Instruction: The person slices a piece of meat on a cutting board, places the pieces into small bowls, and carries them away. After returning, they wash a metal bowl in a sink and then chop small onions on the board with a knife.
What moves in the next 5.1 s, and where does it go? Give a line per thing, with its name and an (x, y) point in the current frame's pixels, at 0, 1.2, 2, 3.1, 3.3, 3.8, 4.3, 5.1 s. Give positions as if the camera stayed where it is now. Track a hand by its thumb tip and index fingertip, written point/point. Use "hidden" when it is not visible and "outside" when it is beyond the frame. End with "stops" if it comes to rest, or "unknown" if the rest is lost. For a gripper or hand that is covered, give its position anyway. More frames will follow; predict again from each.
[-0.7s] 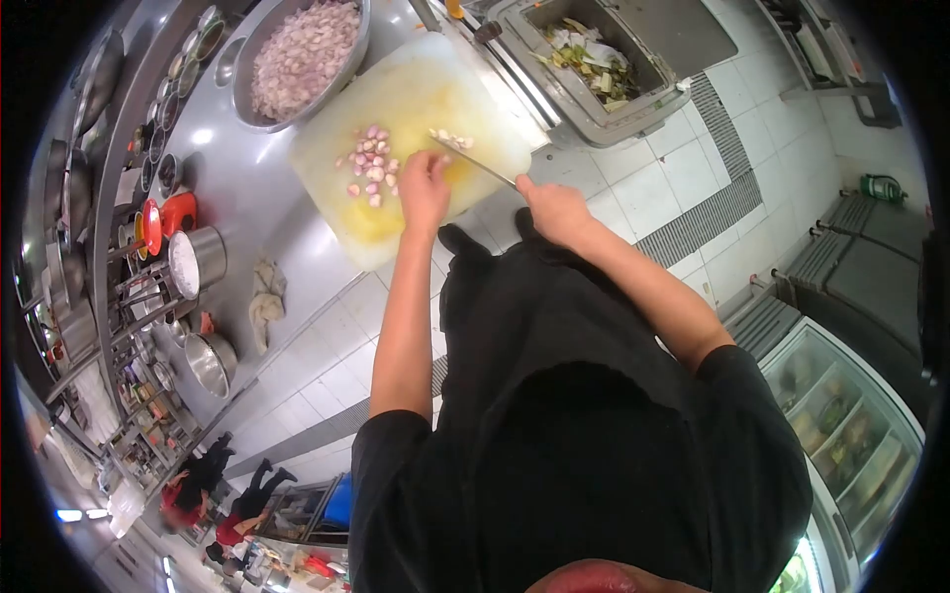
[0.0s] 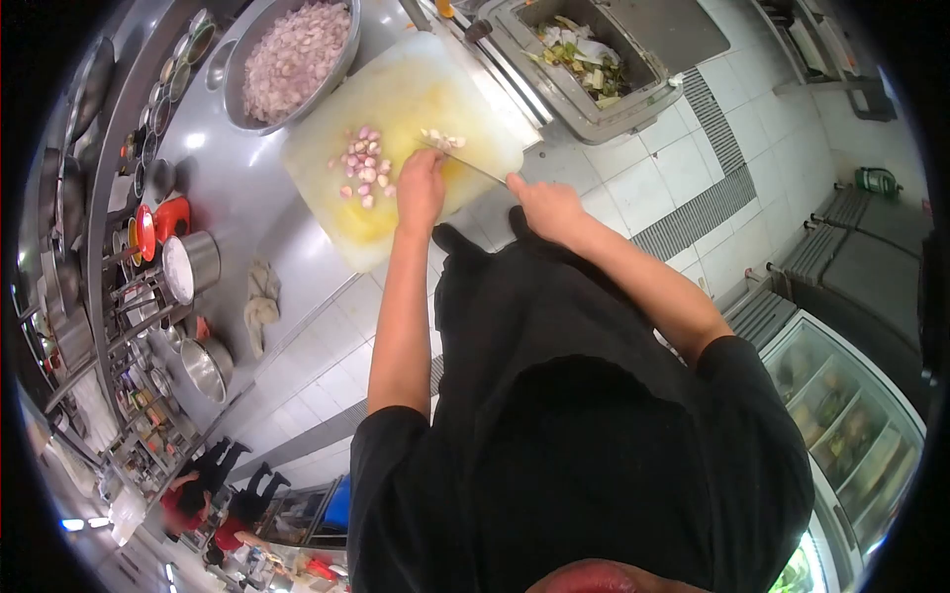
left hand: (439, 161)/(440, 156) (442, 158)/(444, 156) (385, 166)/(385, 158) (432, 170)/(429, 167) stops

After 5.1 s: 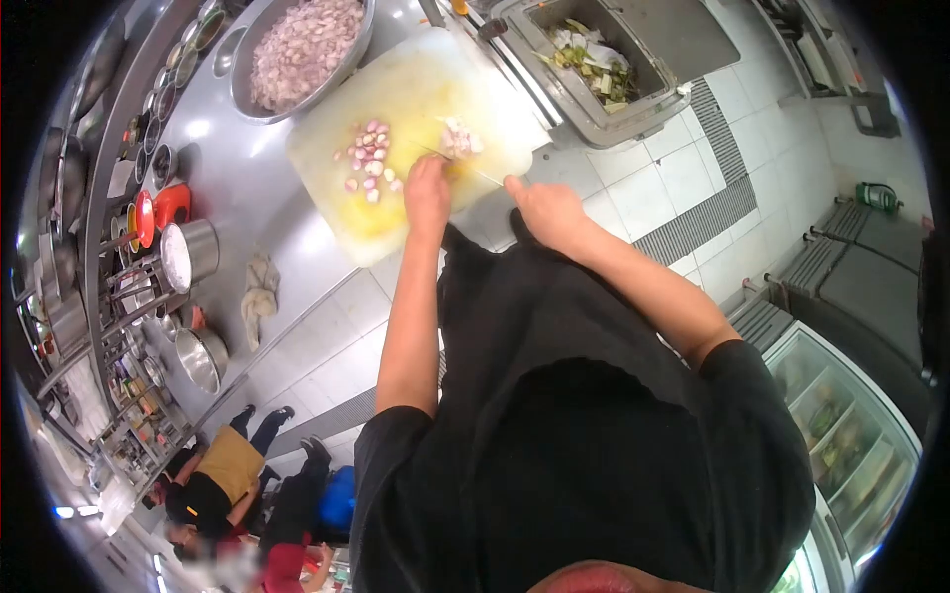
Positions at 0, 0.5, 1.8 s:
small peeled onion: (445, 162) (443, 162) (435, 180)
left hand: (443, 169)/(443, 166) (443, 167)/(444, 166) (425, 183)/(427, 177)

